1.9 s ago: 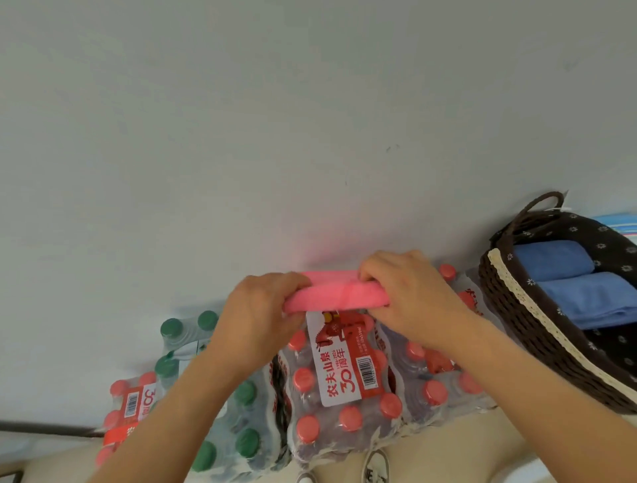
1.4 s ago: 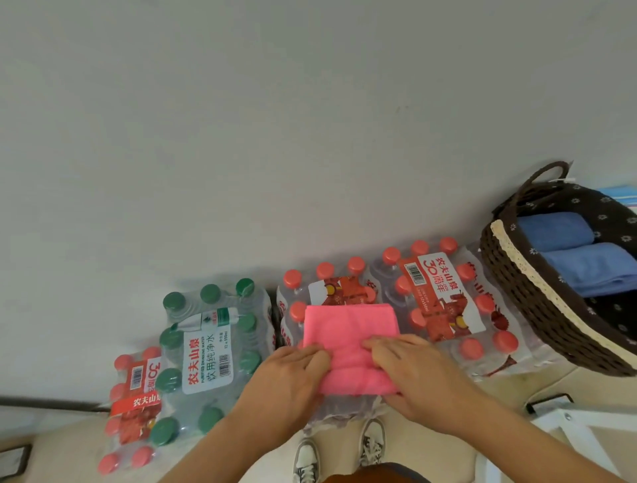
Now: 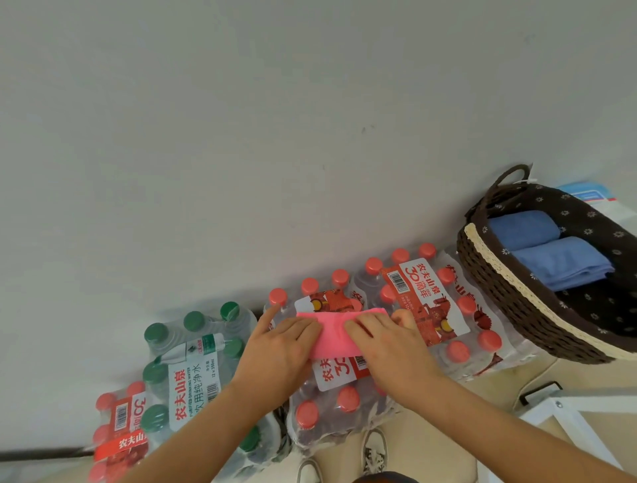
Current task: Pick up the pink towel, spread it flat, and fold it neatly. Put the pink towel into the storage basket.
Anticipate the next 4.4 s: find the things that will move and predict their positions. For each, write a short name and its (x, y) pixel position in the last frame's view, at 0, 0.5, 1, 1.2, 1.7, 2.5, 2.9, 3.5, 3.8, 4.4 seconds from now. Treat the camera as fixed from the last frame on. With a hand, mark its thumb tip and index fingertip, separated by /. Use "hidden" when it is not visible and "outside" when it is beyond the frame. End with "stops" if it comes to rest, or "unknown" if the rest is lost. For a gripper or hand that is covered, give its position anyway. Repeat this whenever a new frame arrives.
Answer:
pink towel: (335, 336) (356, 331) (524, 311) outside outside (607, 312) (600, 308) (618, 304) (613, 308) (613, 308)
left hand: (312, 362)/(317, 336) (320, 319)/(310, 288) (491, 288)/(528, 251) (544, 270)/(592, 227) (614, 259)/outside (561, 304)/(574, 319) (567, 310)/(551, 292) (576, 286)/(568, 283) (589, 252)/(580, 260) unknown
right hand: (375, 358)/(349, 329) (395, 317)/(401, 300) (511, 342)/(511, 282) (619, 318)/(601, 267) outside (619, 309)/(605, 304) (602, 300)/(575, 263) (608, 280)/(592, 267) (617, 238)/(583, 215) outside

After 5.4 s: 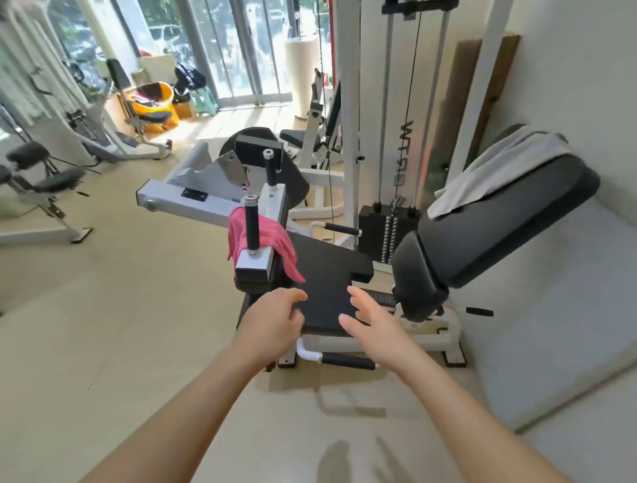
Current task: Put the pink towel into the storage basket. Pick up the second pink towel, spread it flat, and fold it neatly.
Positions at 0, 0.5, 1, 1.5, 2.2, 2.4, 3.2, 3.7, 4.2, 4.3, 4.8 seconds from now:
pink towel: (265, 237) (265, 237) (249, 224) (329, 196) outside outside hidden hidden hidden hidden hidden
left hand: (297, 305)/(308, 289) (236, 239)/(235, 240) (248, 168)/(252, 181) (319, 135)/(330, 131) outside unknown
right hand: (341, 313)/(350, 281) (280, 240)/(289, 225) (264, 182)/(262, 190) (344, 145)/(346, 150) unknown

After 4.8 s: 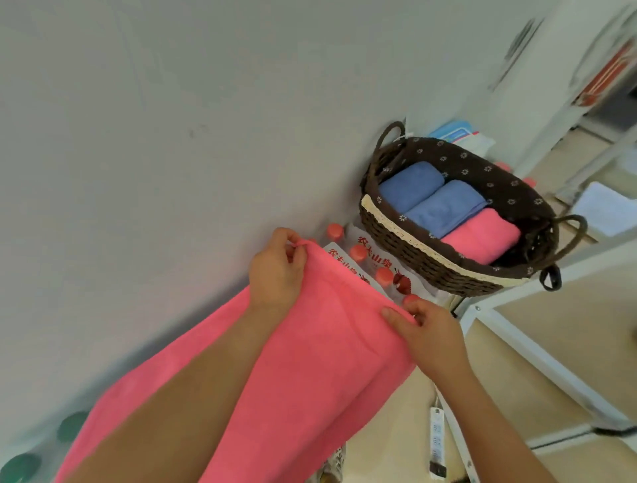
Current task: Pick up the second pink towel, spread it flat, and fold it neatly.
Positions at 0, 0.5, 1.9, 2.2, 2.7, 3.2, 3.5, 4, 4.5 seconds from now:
pink towel: (279, 373) (299, 354) (256, 399) (236, 427) (264, 395) (257, 392) (240, 402) (216, 418) (184, 473)
left hand: (299, 245)/(299, 240) (348, 255)/(348, 221) outside outside (158, 416)/(174, 417) (118, 409)/(107, 414) outside (3, 473)/(10, 467) outside
right hand: (384, 308)/(403, 326) (386, 303)/(393, 282) (110, 474)/(94, 469) outside (194, 430)/(185, 437) (175, 448)/(155, 408) outside/(148, 431) outside outside

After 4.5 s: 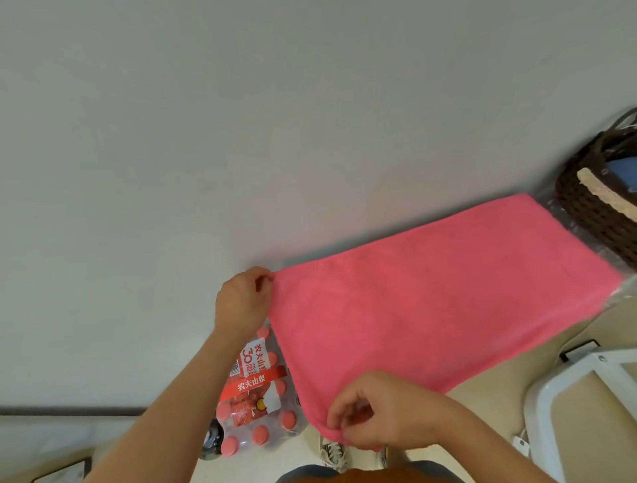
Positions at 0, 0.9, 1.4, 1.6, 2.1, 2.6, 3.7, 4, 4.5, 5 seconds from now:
pink towel: (428, 307) (462, 298) (522, 287) (526, 288) (503, 281) (526, 270) (553, 267) (557, 264) (580, 245) outside
left hand: (261, 278)/(274, 276) (337, 235)/(338, 231) (495, 189)/(515, 181) (518, 203)/(526, 198) (513, 233)/(507, 236) (532, 211)/(535, 209) (554, 192)/(559, 190) (538, 207)/(534, 201) (493, 210)/(465, 219) outside
right hand: (346, 430)/(327, 431) (469, 375)/(448, 384) (631, 333)/(625, 349) (634, 314)/outside (530, 191)/(532, 194) (531, 199)/(537, 184) (561, 195)/(555, 191) (576, 184)/(577, 179) (601, 142)/(617, 131) outside

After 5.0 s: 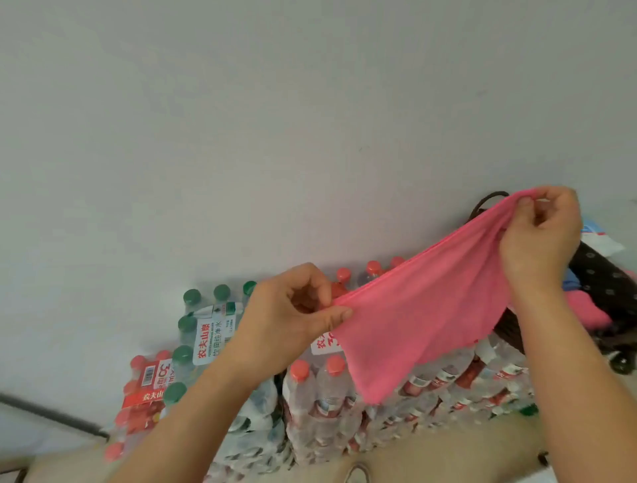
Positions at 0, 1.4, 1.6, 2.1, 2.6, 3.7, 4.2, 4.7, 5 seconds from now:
pink towel: (428, 304) (342, 337) (342, 336) (343, 334) (343, 333) (347, 325) (350, 319) (350, 291) (359, 205)
left hand: (351, 311)/(327, 307) (297, 287)/(299, 288) (300, 293)/(300, 290) (299, 294)/(300, 289) (296, 285)/(296, 282) (330, 284)/(327, 282) (308, 294)/(308, 284) (264, 245)/(276, 237) (262, 163)/(272, 163)
right hand: (528, 200)/(525, 194) (371, 288)/(367, 283) (378, 290)/(379, 287) (378, 264)/(377, 265) (373, 269)/(374, 266) (370, 257)/(371, 254) (379, 247)/(382, 243) (412, 206)/(408, 197) (451, 131)/(453, 125)

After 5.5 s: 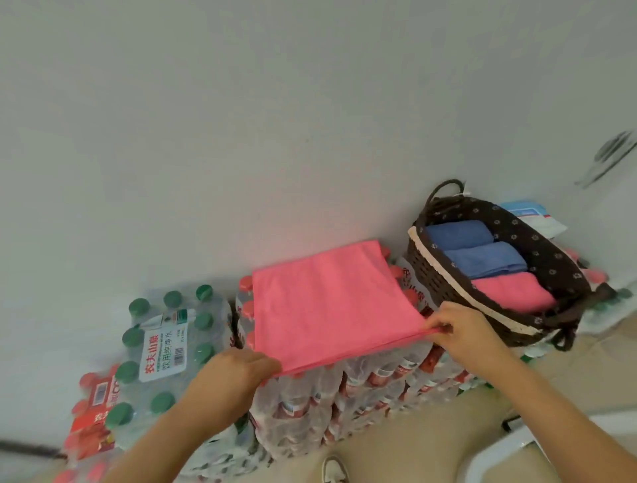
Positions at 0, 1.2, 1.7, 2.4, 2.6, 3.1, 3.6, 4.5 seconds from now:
pink towel: (333, 307) (330, 317) (322, 309) (323, 307) (324, 308) (327, 304) (315, 243) (322, 324)
left hand: (251, 394)/(274, 383) (249, 327)/(258, 327) (246, 288)/(250, 289) (257, 290)/(253, 279) (260, 293)/(254, 280) (260, 288)/(264, 282) (240, 263)/(238, 259) (234, 355)/(252, 342)
right hand: (428, 340)/(421, 336) (412, 294)/(404, 291) (381, 265)/(381, 266) (374, 264)/(377, 257) (375, 266)/(377, 265) (385, 258)/(368, 262) (389, 221)/(379, 212) (290, 330)/(304, 293)

